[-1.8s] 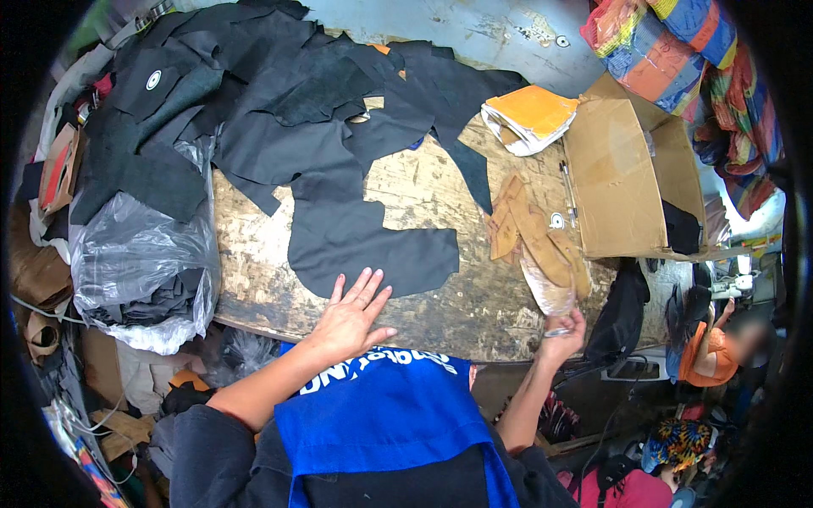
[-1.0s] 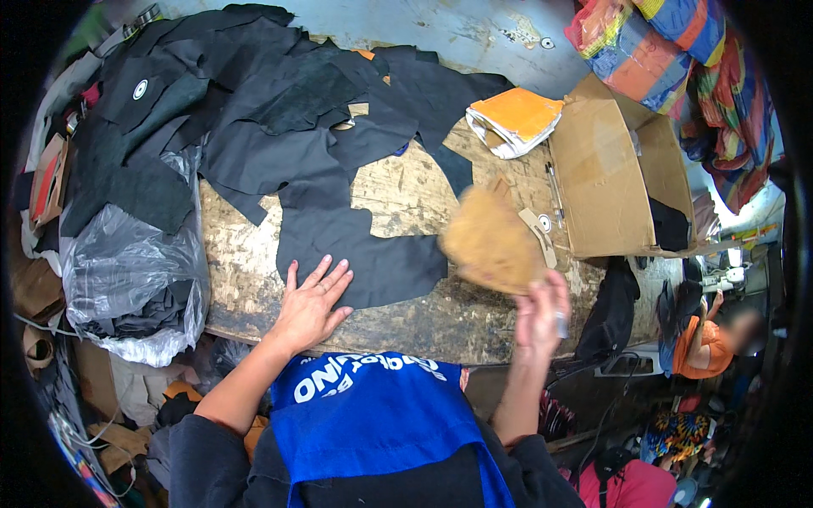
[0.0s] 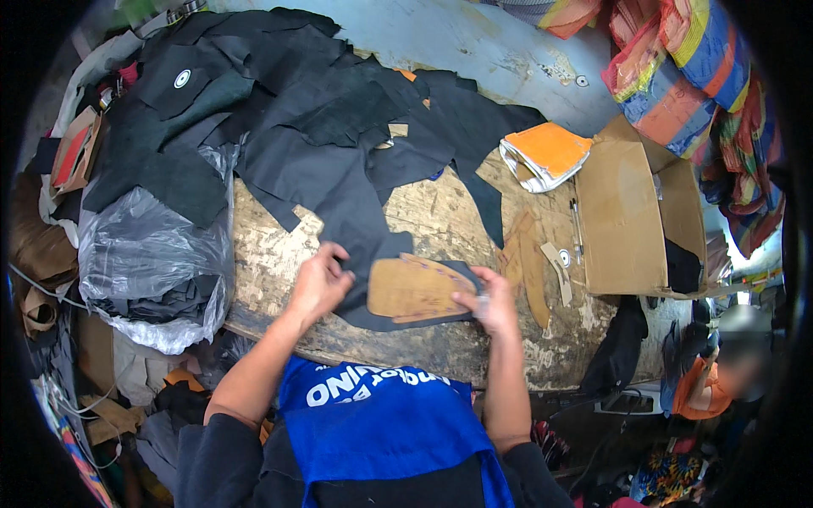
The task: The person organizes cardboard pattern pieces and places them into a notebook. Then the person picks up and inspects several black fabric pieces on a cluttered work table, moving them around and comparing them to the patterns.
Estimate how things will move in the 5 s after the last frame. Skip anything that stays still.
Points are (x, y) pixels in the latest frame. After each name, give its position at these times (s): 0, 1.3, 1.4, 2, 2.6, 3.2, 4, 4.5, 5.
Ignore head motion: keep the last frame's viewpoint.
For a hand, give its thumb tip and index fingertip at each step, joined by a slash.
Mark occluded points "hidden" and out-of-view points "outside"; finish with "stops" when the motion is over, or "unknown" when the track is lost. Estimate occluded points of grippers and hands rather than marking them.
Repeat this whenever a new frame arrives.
clear marking pen: (483, 300) (514, 299) (498, 301) (500, 326) (497, 324) (435, 228) (453, 225) (512, 233) (527, 199)
wide tan cardboard pattern: (419, 288) (477, 237) (469, 242) (490, 259) (491, 258) (508, 247) stops
large irregular black leather piece: (349, 216) (393, 255) (388, 256) (391, 248) (391, 248) (391, 248) (388, 233) (385, 218) (412, 211)
left hand: (354, 281)/(345, 262) (316, 194)/(303, 189) (306, 195)/(293, 190) (385, 261)/(379, 221) (348, 278)/(339, 243) (337, 172)/(313, 136) (309, 215)/(300, 208) (281, 244)/(282, 207) (332, 235)/(348, 232)
right hand: (454, 300)/(468, 270) (506, 268)/(507, 265) (498, 270)/(500, 269) (510, 292)/(515, 292) (510, 291)/(515, 292) (429, 216)/(445, 193) (453, 177)/(454, 167) (485, 182)/(488, 168) (493, 158)/(496, 147)

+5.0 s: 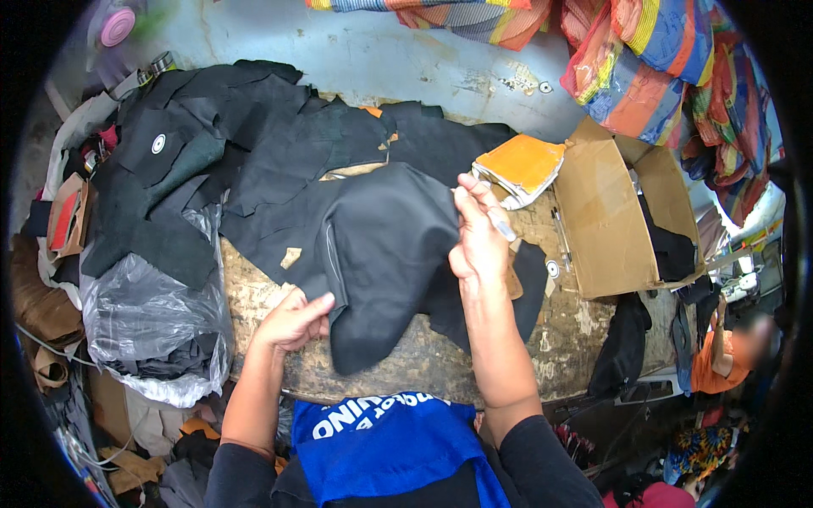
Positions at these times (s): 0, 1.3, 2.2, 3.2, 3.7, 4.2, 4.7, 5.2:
clear marking pen: (499, 224) (459, 350) (508, 354) (563, 271) (525, 306) (517, 303) (557, 195) hidden
large irregular black leather piece: (387, 254) (323, 272) (325, 268) (403, 251) (410, 298) (411, 279) (399, 160) (387, 170)
left hand: (316, 286)/(333, 279) (212, 218)/(290, 196) (247, 229)/(325, 204) (300, 343)/(297, 297) (283, 285)/(291, 282) (307, 285)/(306, 257) (306, 152)/(297, 113) (264, 188)/(233, 176)
right hand: (460, 189)/(463, 177) (396, 316)/(401, 276) (453, 285)/(483, 265) (518, 197)/(516, 191) (518, 271)/(523, 273) (527, 277)/(533, 281) (554, 178)/(563, 180) outside

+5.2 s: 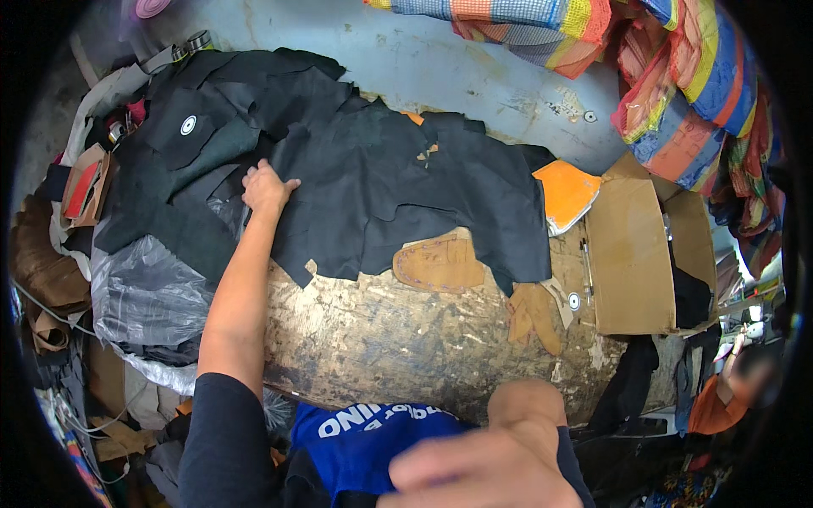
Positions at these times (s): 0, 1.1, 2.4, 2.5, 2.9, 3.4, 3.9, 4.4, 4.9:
clear marking pen: hidden (455, 363) (559, 379) (589, 380) (645, 385) (518, 335) (459, 377) (470, 340) (441, 358)
broad oblong black leather piece: (277, 140) (88, 85) (418, 319) (424, 318) (449, 338) (398, 343) (407, 345) (41, 263) (99, 206)
left hand: (295, 184)/(264, 166) (83, 51)/(90, 42) (273, 306)/(289, 239) (257, 323)/(264, 229) (242, 350)/(237, 224) (318, 339)/(320, 287) (403, 355)/(406, 320) (153, 129)/(149, 122) (87, 190)/(85, 172)
right hand: outside (426, 335)/(418, 328) (558, 335)/(565, 318) (586, 323)/(592, 311) (637, 322)/(641, 299) (506, 318)/(513, 303) (415, 313)/(407, 310) (450, 301)/(445, 301) (429, 320)/(431, 318)

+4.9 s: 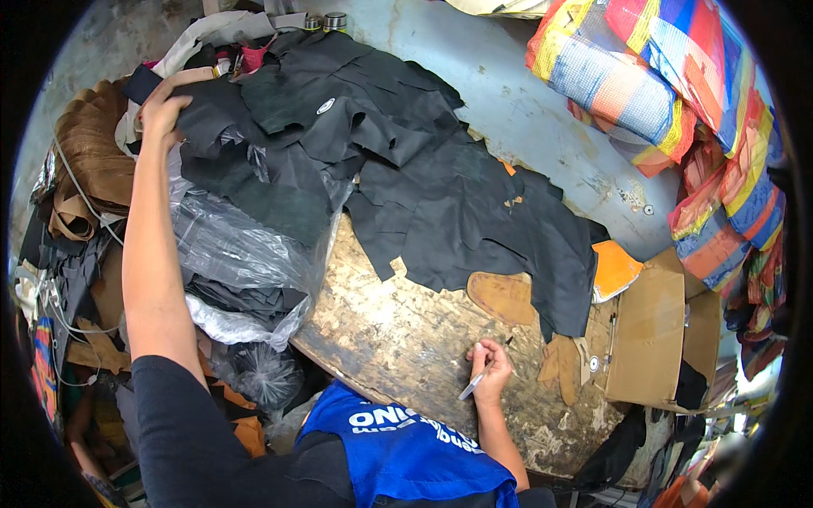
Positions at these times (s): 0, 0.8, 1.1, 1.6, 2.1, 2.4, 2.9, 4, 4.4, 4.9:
clear marking pen: (476, 380) (471, 371) (470, 373) (465, 371) (561, 350) (568, 371) (548, 388) (496, 378) (498, 362) (565, 385)
small rounded black leather piece: hidden hidden (390, 212) (446, 129) (645, 273) (650, 288) (584, 318) (501, 307) (559, 313) (559, 313)
notched black leather piece: hidden hidden hidden hidden hidden hidden (398, 212) (382, 213) (435, 187) (530, 307)
left hand: (189, 104)/(191, 86) (289, 52)/(301, 53) (390, 200)/(368, 185) (428, 141)/(419, 131) (435, 248)/(446, 213) (428, 256)/(435, 211) (418, 291)/(425, 245) (373, 188)/(367, 181) (398, 146)/(410, 122) (411, 211)/(424, 181)
right hand: (477, 344)/(478, 343) (460, 354)/(467, 349) (458, 354)/(465, 350) (454, 351)/(461, 345) (548, 307)/(537, 260) (546, 303)/(563, 277) (522, 338)/(522, 323) (502, 343)/(509, 336) (491, 331)/(504, 310) (512, 361)/(519, 324)

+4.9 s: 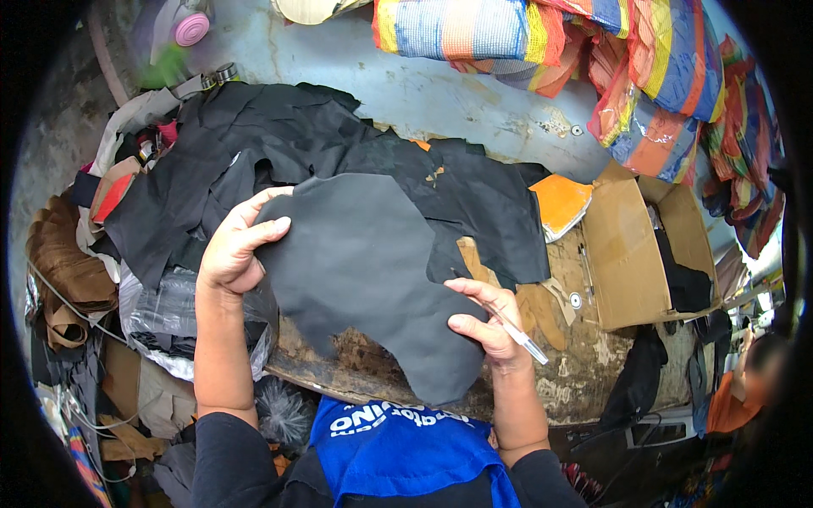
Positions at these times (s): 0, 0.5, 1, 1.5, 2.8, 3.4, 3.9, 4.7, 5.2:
clear marking pen: (518, 335) (519, 352) (399, 378) (452, 375) (489, 255) (484, 260) (509, 233) (460, 302) (460, 300)
large irregular black leather piece: (464, 206) (464, 206) (464, 206) (464, 206) (416, 273) (405, 263) (445, 223) (497, 193) (497, 193)
notched black leather piece: (362, 269) (370, 296) (357, 340) (373, 341) stops
long L-shaped black leather strip: hidden hidden hidden hidden hidden hidden hidden (336, 185) (335, 168)
left hand: (290, 222)/(300, 192) (296, 271)/(302, 244) (319, 334)/(315, 317) (335, 243)/(312, 238) (276, 359)/(285, 323) (310, 265)/(334, 217) (398, 184)/(411, 137) (339, 202)/(315, 179) (330, 151)/(320, 148)
right hand: (449, 327)/(447, 288) (465, 321)/(469, 295) (382, 367)/(375, 338) (433, 374)/(450, 351) (471, 263)/(499, 232) (481, 258)/(486, 246) (510, 233)/(516, 223) (454, 291)/(464, 283) (447, 294)/(456, 286)

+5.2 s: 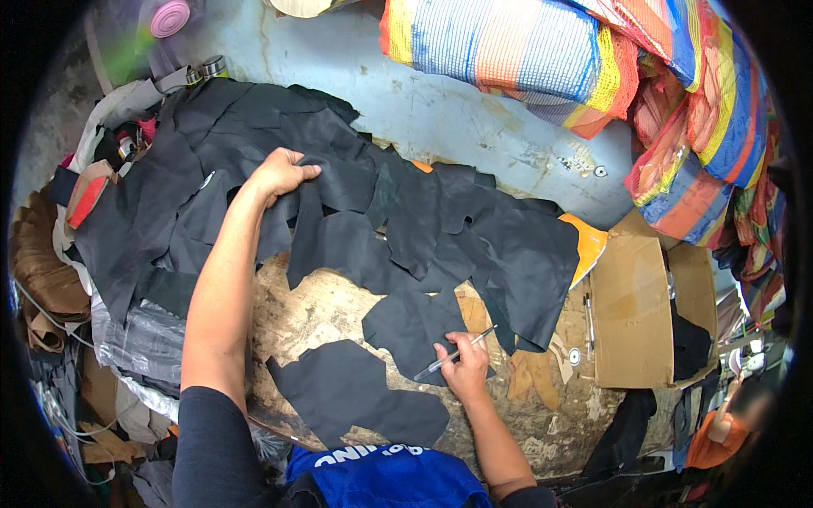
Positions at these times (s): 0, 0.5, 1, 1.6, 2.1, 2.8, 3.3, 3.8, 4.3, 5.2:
clear marking pen: (453, 354) (414, 370) (520, 413) (602, 374) (597, 363) (459, 223) (466, 330) (516, 378) (466, 415) (462, 458)
small rounded black leather piece: (415, 330) (415, 330) (415, 330) (415, 330) (415, 330) (415, 330) (422, 335) (409, 370) (368, 421) (350, 421)
notched black leather piece: (349, 391) (349, 391) (349, 391) (349, 391) (349, 391) (349, 391) (349, 391) (333, 408) hidden hidden
long L-shaped black leather strip: (324, 190) (284, 166) (387, 413) (415, 432) (492, 362) (333, 288) (285, 312) stops
left hand: (318, 172)/(308, 165) (285, 81)/(309, 85) (272, 259)/(293, 233) (266, 370)/(303, 292) (281, 329)/(290, 262) (276, 286)/(274, 275) (325, 359)/(316, 311) (329, 373)/(336, 356) (294, 341)/(377, 346) (235, 355)/(316, 340)
right hand: (439, 346)/(450, 339) (396, 358)/(400, 330) (474, 375)/(473, 320) (556, 323)/(556, 294) (561, 311)/(556, 294) (434, 216)/(441, 208) (459, 324)/(471, 321) (459, 346)/(474, 338) (425, 378)/(445, 376) (426, 410)/(443, 414)

